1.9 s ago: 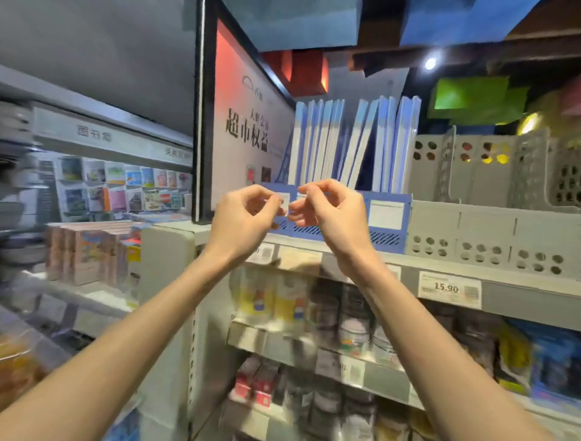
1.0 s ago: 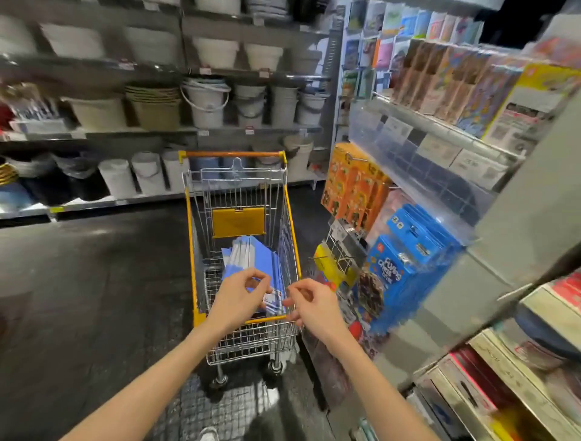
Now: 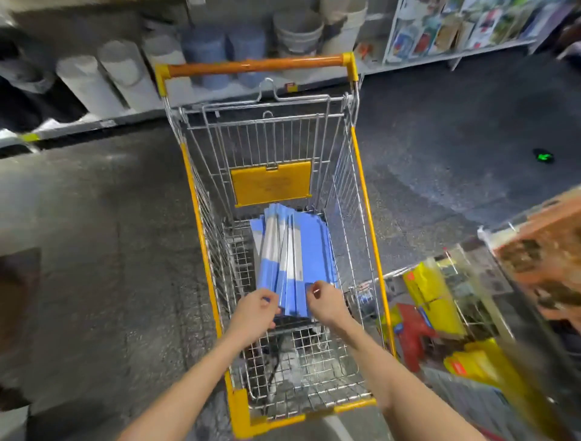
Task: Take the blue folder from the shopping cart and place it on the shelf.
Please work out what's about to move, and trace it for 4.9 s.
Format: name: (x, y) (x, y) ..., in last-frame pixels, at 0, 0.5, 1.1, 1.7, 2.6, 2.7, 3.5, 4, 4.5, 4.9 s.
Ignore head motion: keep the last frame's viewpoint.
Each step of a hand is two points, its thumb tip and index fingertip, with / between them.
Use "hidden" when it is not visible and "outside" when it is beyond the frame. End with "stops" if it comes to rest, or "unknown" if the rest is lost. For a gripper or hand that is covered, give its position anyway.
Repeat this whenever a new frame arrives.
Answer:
first pair of blue folders: (311, 259) (310, 259) (323, 262) (326, 263) (341, 264) (339, 270) (332, 303) (379, 323) (356, 333) (412, 372)
left hand: (277, 296)/(280, 297) (275, 290)/(277, 295) (301, 282)/(287, 262) (298, 273)/(297, 270) (281, 272)/(286, 262) (279, 275)/(284, 264) (312, 326)/(335, 326) (377, 384)/(359, 316) (331, 404)/(352, 379) outside/(459, 429)
right hand: (309, 292)/(308, 295) (292, 266)/(304, 269) (322, 258)/(326, 258) (324, 257)/(326, 261) (335, 265)/(342, 261) (335, 269)/(343, 267) (322, 322)/(313, 334) (400, 372)/(370, 358) (369, 386)/(359, 405) outside

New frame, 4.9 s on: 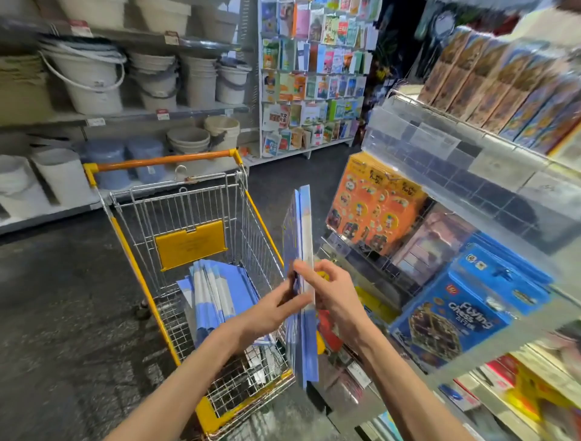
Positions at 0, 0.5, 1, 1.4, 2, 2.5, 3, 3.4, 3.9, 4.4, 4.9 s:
first pair of blue folders: (301, 282) (484, 324) outside hidden hidden hidden hidden hidden hidden hidden hidden
left hand: (318, 293)/(311, 269) (480, 302)/(420, 267) outside unknown
right hand: (294, 263)/(306, 281) (518, 298)/(539, 331) unknown

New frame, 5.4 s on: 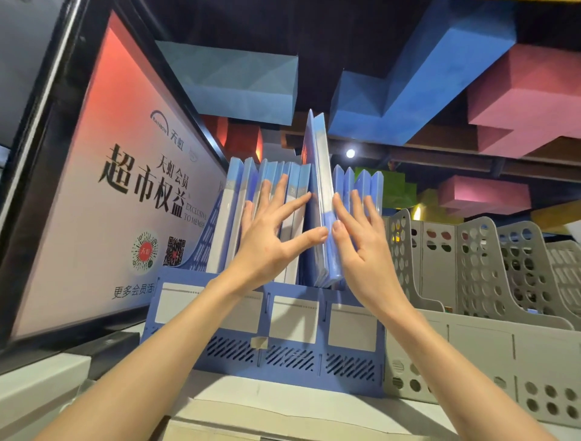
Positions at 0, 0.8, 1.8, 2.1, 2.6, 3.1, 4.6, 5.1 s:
first pair of blue folders: (320, 202) (321, 205) (312, 204) (315, 207) (314, 226) (316, 225) hidden hidden
left hand: (324, 229)/(315, 190) (308, 245)/(300, 188) (308, 244)/(303, 196) (310, 247)/(304, 197) (310, 248)/(305, 199) (307, 251)/(306, 202) unknown
right hand: (336, 220)/(336, 192) (330, 227)/(339, 196) (313, 240)/(316, 219) (312, 250)/(314, 232) (313, 251)/(319, 220) (317, 253)/(324, 217) unknown

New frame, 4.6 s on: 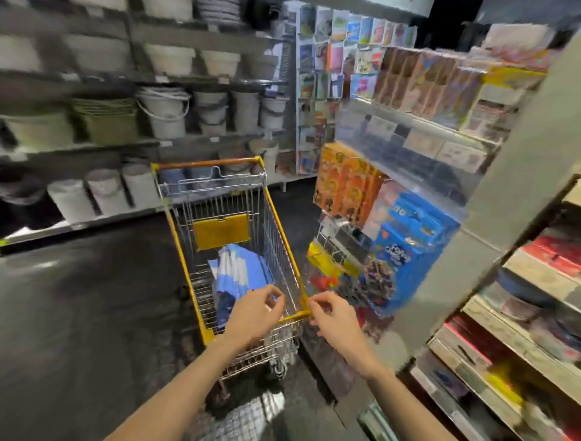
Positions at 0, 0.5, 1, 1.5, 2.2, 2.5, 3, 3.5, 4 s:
second pair of blue folders: (252, 277) (252, 277) (252, 277) (250, 275) (259, 272) (258, 274) (260, 266) (237, 256) (237, 248)
left hand: (285, 297)/(284, 302) (233, 281)/(235, 282) (229, 269)/(230, 270) (232, 280)/(234, 281) (233, 280)/(233, 282) (230, 283)/(233, 283) (232, 269)/(234, 269) (224, 221)/(238, 235) (223, 235)/(237, 240)
right hand: (310, 304)/(306, 305) (259, 289)/(259, 297) (251, 268)/(256, 269) (238, 271)/(251, 273) (248, 262)/(262, 258) (248, 271)/(258, 262) (253, 259)/(261, 252) (232, 231)/(230, 231) (228, 227)/(234, 221)

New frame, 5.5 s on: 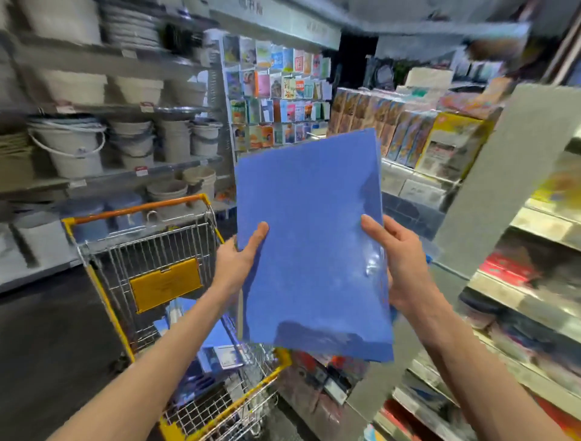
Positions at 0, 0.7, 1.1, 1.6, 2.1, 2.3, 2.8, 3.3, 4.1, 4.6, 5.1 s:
second pair of blue folders: (313, 246) outside hidden hidden outside outside outside outside outside outside outside
left hand: (265, 226)/(259, 230) outside outside outside outside outside outside outside outside outside outside
right hand: (361, 224)/(353, 222) outside unknown

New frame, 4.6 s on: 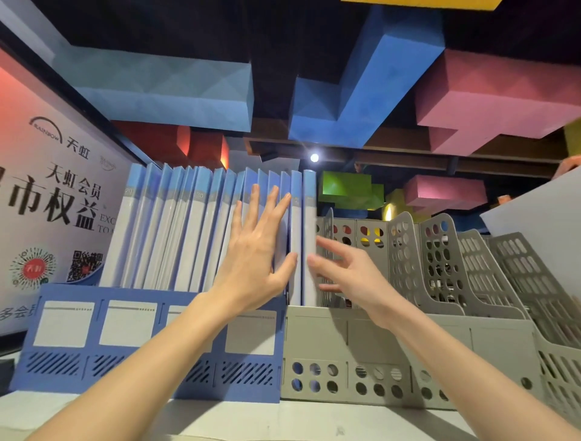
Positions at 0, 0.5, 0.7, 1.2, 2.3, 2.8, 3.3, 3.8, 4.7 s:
second pair of blue folders: (302, 238) (303, 239) (305, 236) (381, 274) hidden hidden hidden hidden hidden
left hand: (295, 252)/(285, 194) (294, 254)/(298, 212) (287, 249)/(296, 216) outside unknown
right hand: (310, 258)/(311, 231) (304, 263)/(302, 235) (297, 277)/(292, 256) outside unknown

